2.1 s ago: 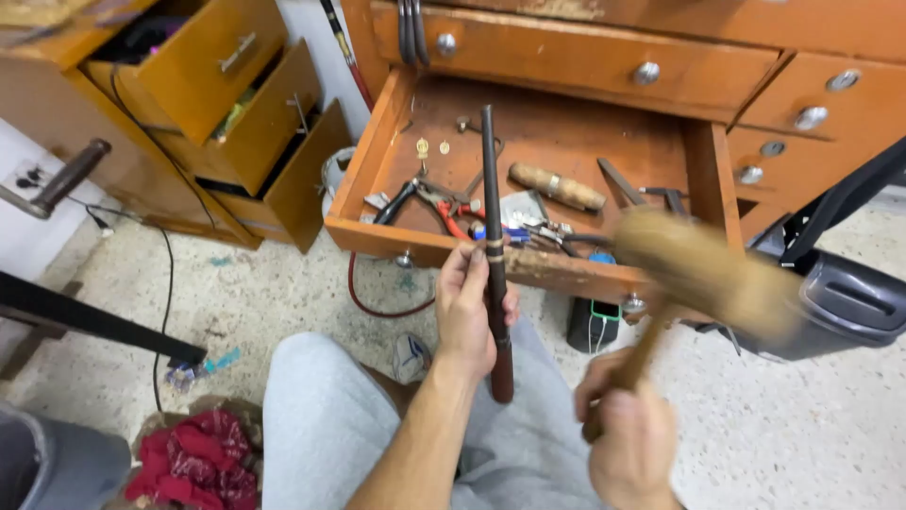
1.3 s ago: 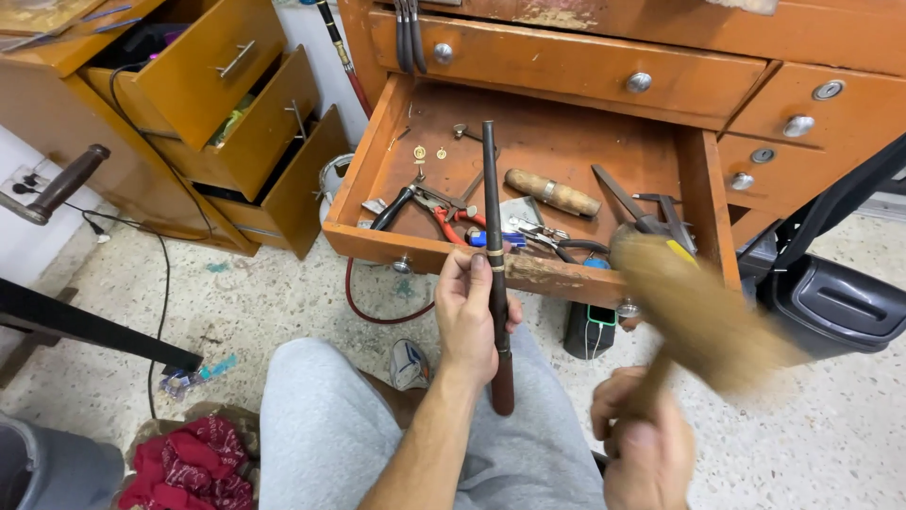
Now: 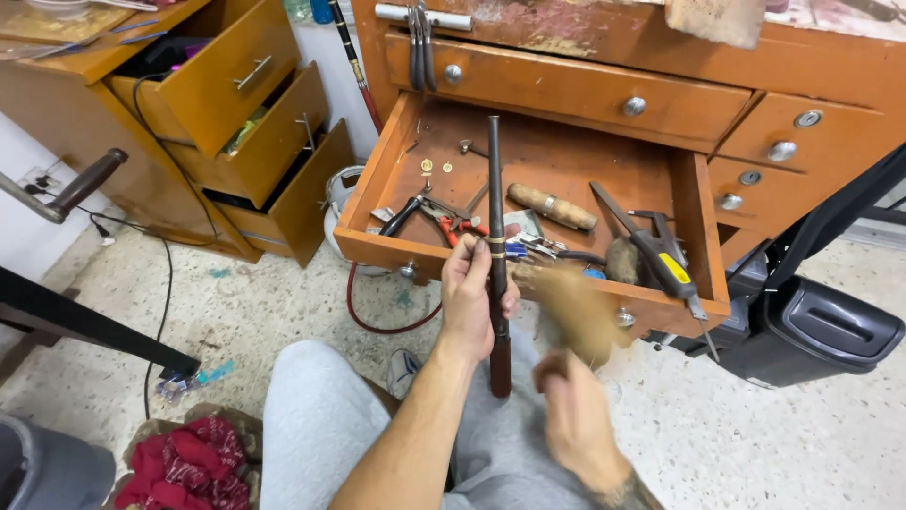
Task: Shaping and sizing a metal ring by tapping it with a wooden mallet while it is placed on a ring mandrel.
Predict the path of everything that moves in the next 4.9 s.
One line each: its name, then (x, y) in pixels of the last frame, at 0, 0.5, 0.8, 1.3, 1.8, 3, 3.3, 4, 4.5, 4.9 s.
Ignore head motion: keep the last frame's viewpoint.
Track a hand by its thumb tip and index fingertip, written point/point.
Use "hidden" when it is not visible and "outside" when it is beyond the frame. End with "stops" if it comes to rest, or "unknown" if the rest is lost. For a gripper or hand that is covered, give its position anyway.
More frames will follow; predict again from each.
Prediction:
wooden mallet: (575, 320) (583, 327) (540, 279) (635, 303) (565, 306) (538, 297) (538, 300) (628, 308) (643, 441) (531, 305)
tapered ring mandrel with red handle: (498, 261) (495, 249) (495, 248) (502, 251) (501, 260) (489, 261) (488, 262) (491, 261) (479, 266) (484, 267)
gold metal ring: (497, 248) (495, 238) (494, 236) (504, 244) (501, 252) (489, 253) (486, 253) (491, 255) (477, 258) (483, 257)
left hand: (488, 241)/(487, 264) (484, 230)/(484, 256) (477, 230)/(486, 247) (492, 239)/(494, 259) (487, 242)/(490, 266) (481, 255)/(481, 277) (478, 253)/(478, 276) stops
right hand: (559, 377)/(539, 385) (577, 393)/(561, 378) (538, 346)/(530, 351) (590, 370)/(562, 376) (553, 374)/(546, 392) (551, 371)/(548, 395) (546, 368)/(540, 391) (603, 391)/(567, 403) (556, 404)/(544, 407) (530, 372)/(528, 387)

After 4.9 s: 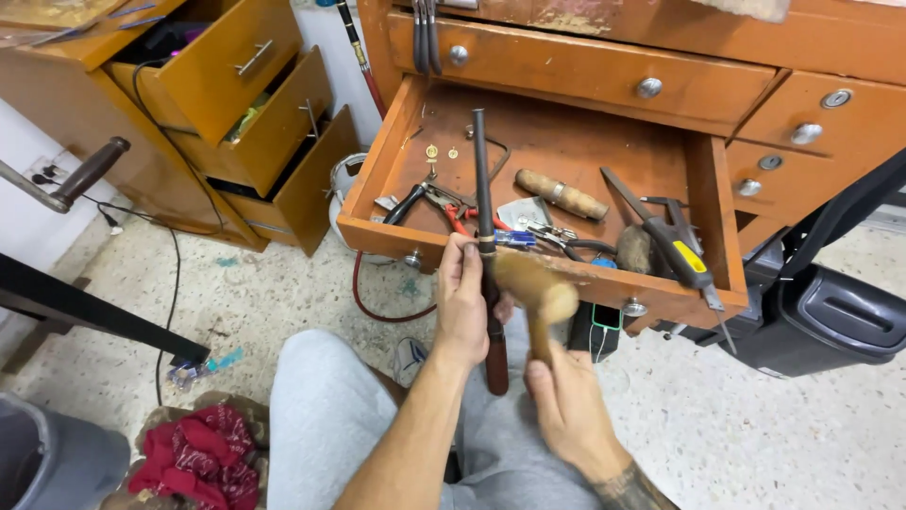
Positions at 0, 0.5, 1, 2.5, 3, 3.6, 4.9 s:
wooden mallet: (537, 295) (622, 324) (549, 304) (811, 447) (549, 298) (565, 306) (551, 313)
tapered ring mandrel with red handle: (488, 256) (489, 269) (501, 253) (506, 256) (508, 257) (499, 261) (496, 267)
gold metal ring: (487, 246) (489, 256) (499, 246) (506, 249) (508, 247) (499, 249) (495, 256)
left hand: (476, 243)/(483, 261) (469, 259)/(494, 266) (489, 242)/(496, 260) (496, 251)/(501, 273) (496, 250)/(503, 275) (486, 249)/(497, 268) (486, 257)/(490, 273)
right hand: (535, 363)/(532, 378) (593, 386)/(568, 407) (546, 363)/(545, 381) (651, 399)/(611, 414) (566, 386)/(554, 401) (571, 386)/(559, 399) (550, 385)/(543, 400)

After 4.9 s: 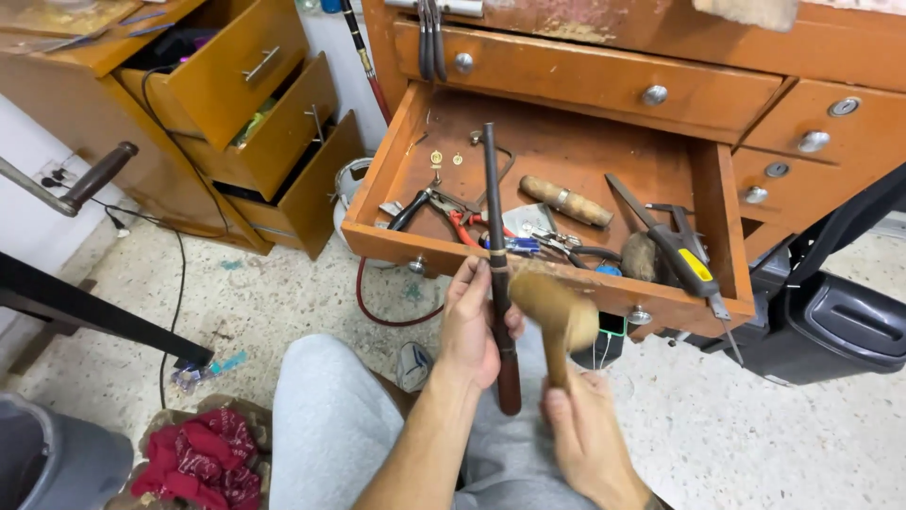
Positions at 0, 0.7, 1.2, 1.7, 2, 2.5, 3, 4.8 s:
wooden mallet: (555, 319) (606, 309) (635, 374) (726, 394) (639, 325) (595, 306) (584, 346) hidden
tapered ring mandrel with red handle: (500, 272) (511, 259) (512, 265) (505, 267) (504, 265) (503, 274) (509, 272) (510, 319)
gold metal ring: (498, 261) (511, 257) (512, 263) (505, 265) (503, 258) (502, 267) (508, 270) (511, 329)
left hand: (490, 262)/(493, 278) (497, 249)/(502, 272) (500, 253)/(504, 277) (493, 255)/(500, 276) (483, 252)/(504, 272) (491, 261)/(495, 281) (497, 258)/(513, 273) (510, 228)/(541, 236)
right hand: (554, 392)/(546, 406) (609, 402)/(590, 432) (586, 407)/(566, 413) (632, 429)/(600, 410) (616, 405)/(588, 424) (591, 402)/(566, 425) (569, 405)/(555, 412) unknown

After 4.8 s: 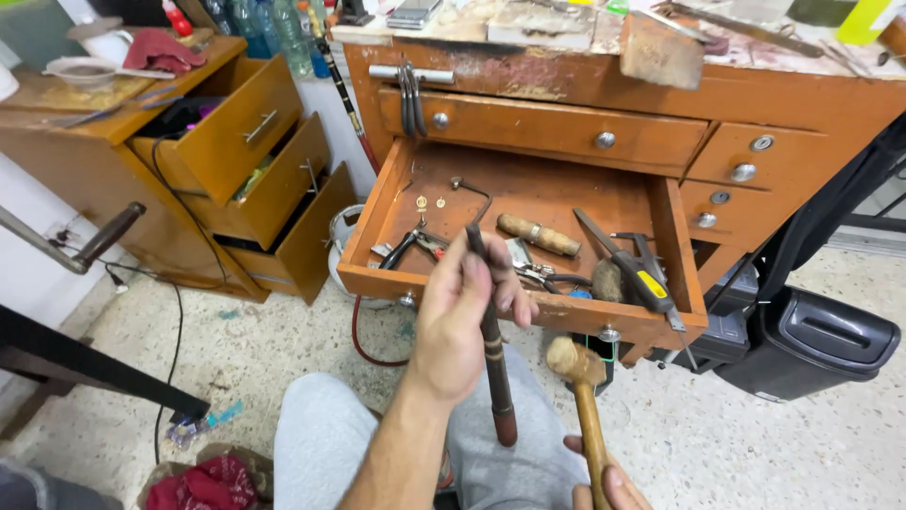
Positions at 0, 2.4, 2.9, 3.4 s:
tapered ring mandrel with red handle: (491, 340) (512, 383) (512, 378) (489, 366)
gold metal ring: (493, 348) (511, 392) (500, 383) (491, 376)
left hand: (485, 261)/(513, 266) (512, 320)/(537, 336) (516, 318)/(537, 333) (479, 309)/(520, 310)

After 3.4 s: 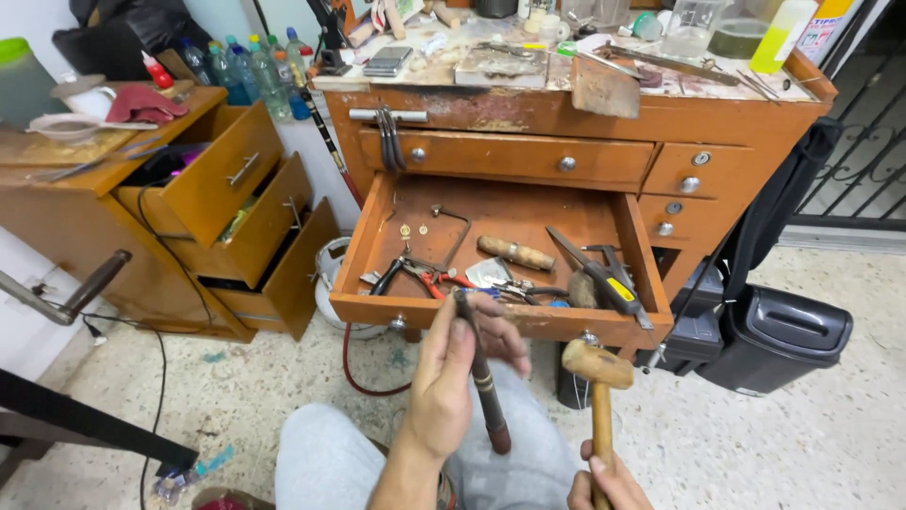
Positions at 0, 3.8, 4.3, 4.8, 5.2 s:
wooden mallet: (599, 382) hidden (595, 369) (601, 402) (662, 436)
tapered ring mandrel with red handle: (481, 374) (469, 364) (491, 330) (471, 325) (467, 326)
gold metal ring: (484, 382) (477, 379) (491, 333) (470, 319) (467, 322)
left hand: (468, 322)/(505, 320) (464, 369)/(501, 358) (484, 329)/(497, 334) (464, 322)/(476, 326) (462, 327)/(474, 332)

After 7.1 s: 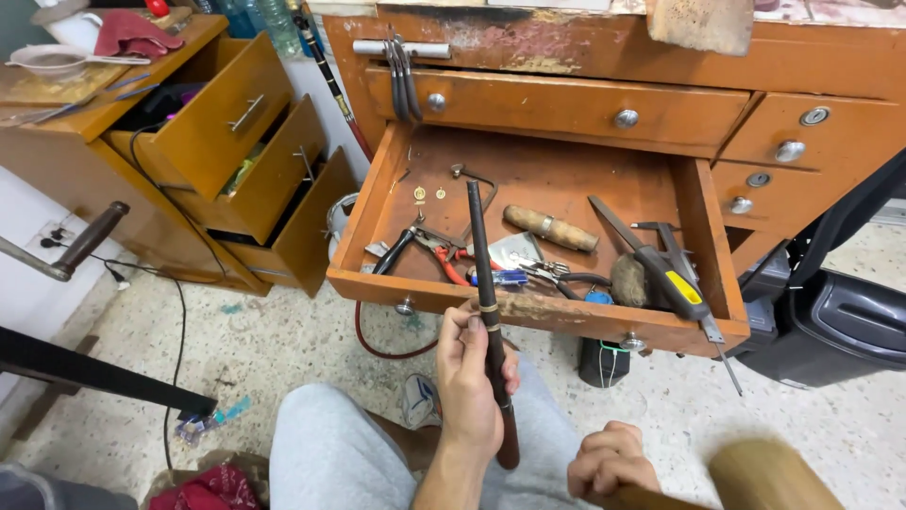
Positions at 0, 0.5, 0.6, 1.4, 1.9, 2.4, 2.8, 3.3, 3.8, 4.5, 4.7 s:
wooden mallet: (750, 482) (618, 393) (654, 469) (696, 477) (692, 444) (574, 361) (759, 483) (674, 378) (556, 336) (651, 433) (699, 408)
tapered ring mandrel with red handle: (491, 324) (481, 326) (487, 325) (482, 318) (483, 320) (480, 310) (485, 298) (487, 287) (483, 302) (486, 306) (487, 291)
gold metal ring: (490, 316) (480, 318) (486, 319) (482, 318) (483, 314) (478, 303) (485, 291) (485, 283) (481, 293) (486, 303) (486, 287)
left hand: (478, 317)/(487, 325) (471, 316)/(472, 333) (475, 317)/(475, 331) (470, 321)/(482, 324) (474, 321)/(477, 339) (469, 303)/(474, 315) (473, 292)/(485, 304) (476, 284)/(489, 294) (470, 286)/(484, 299) (471, 299)/(471, 321) (474, 295)/(480, 312)
right hand: (585, 469)/(591, 487) (591, 466)/(578, 486) (588, 470)/(579, 463) (589, 480)/(581, 458) (581, 485)/(581, 481) (585, 452)/(567, 467) (606, 463)/(589, 455) (595, 445)/(579, 459) (578, 432)/(561, 452) (593, 456)/(573, 458) (583, 466)/(567, 469)

